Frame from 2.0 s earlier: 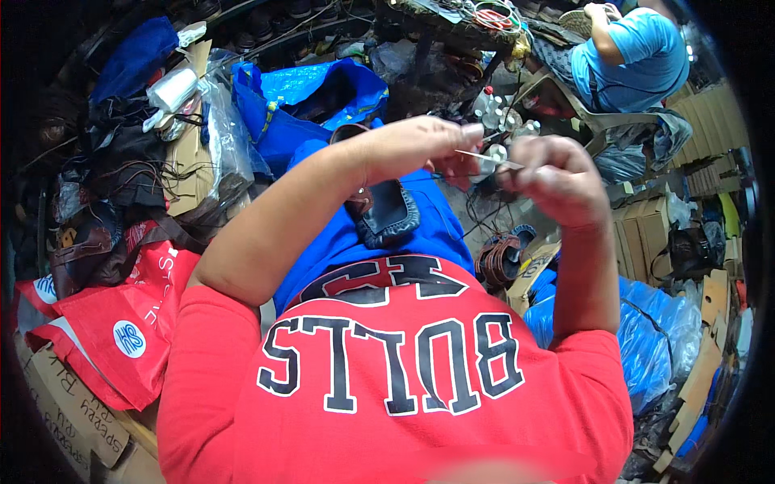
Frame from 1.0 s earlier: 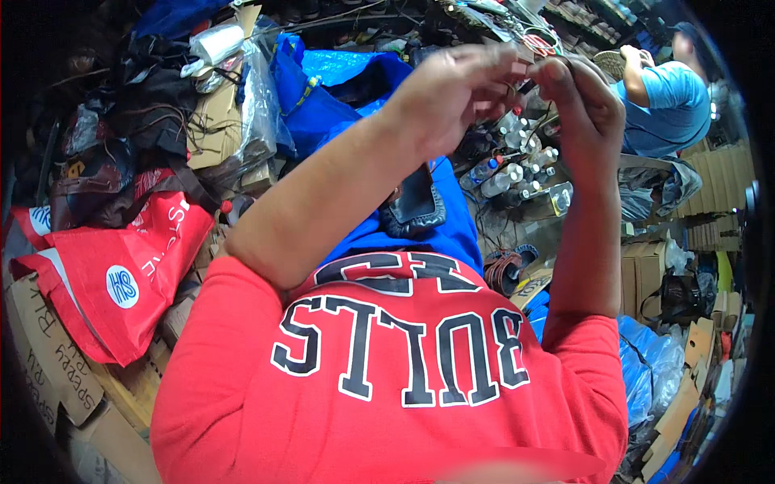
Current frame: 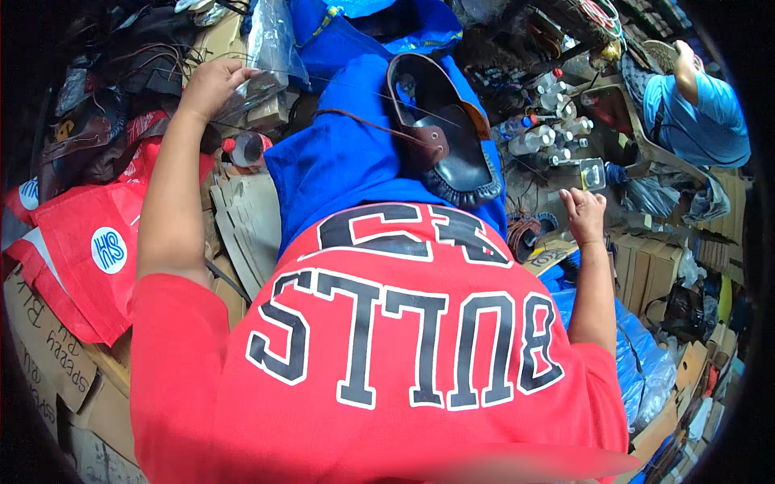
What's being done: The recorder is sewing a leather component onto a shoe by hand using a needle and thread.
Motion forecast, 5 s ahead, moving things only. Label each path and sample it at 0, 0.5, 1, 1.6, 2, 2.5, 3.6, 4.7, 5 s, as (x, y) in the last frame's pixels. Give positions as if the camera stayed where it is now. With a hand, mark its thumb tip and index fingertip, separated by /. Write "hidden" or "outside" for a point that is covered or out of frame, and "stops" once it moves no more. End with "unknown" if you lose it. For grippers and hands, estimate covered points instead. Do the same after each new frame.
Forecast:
black leather moccasin shoe with brown trim: (441, 131) (441, 131) (441, 131) (441, 131) (441, 131) (441, 131) (441, 131) (424, 115) (360, 77)
sewing needle with dark thread: (269, 75) (380, 17) hidden (688, 44) hidden (451, 122) (406, 109) hidden hidden
right hand: (560, 192)/(569, 205) (707, 142)/(697, 117) unknown

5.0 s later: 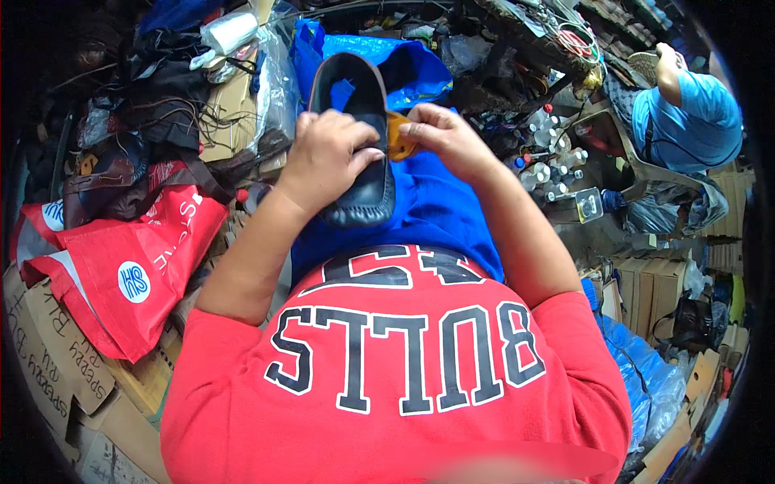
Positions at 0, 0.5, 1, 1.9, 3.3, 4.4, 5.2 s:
black leather moccasin shoe with brown trim: (352, 139) (345, 158) (330, 158) (352, 126) (339, 126) (363, 127) (367, 149)
large scissors with dark handles: hidden hidden hidden (475, 173) (398, 158) (594, 128) hidden
left hand: (373, 158)/(368, 144) (351, 185)/(348, 182) (342, 172)/(338, 170) (362, 144)/(356, 141) (361, 152)/(356, 149) (367, 149)/(364, 146) (372, 178)/(367, 175)
right hand: (401, 129)/(406, 137) (480, 107)/(475, 110) (514, 96)/(523, 97) (508, 197)/(474, 199) (410, 168)/(413, 180) (586, 126)/(591, 134) (385, 105)/(363, 67)

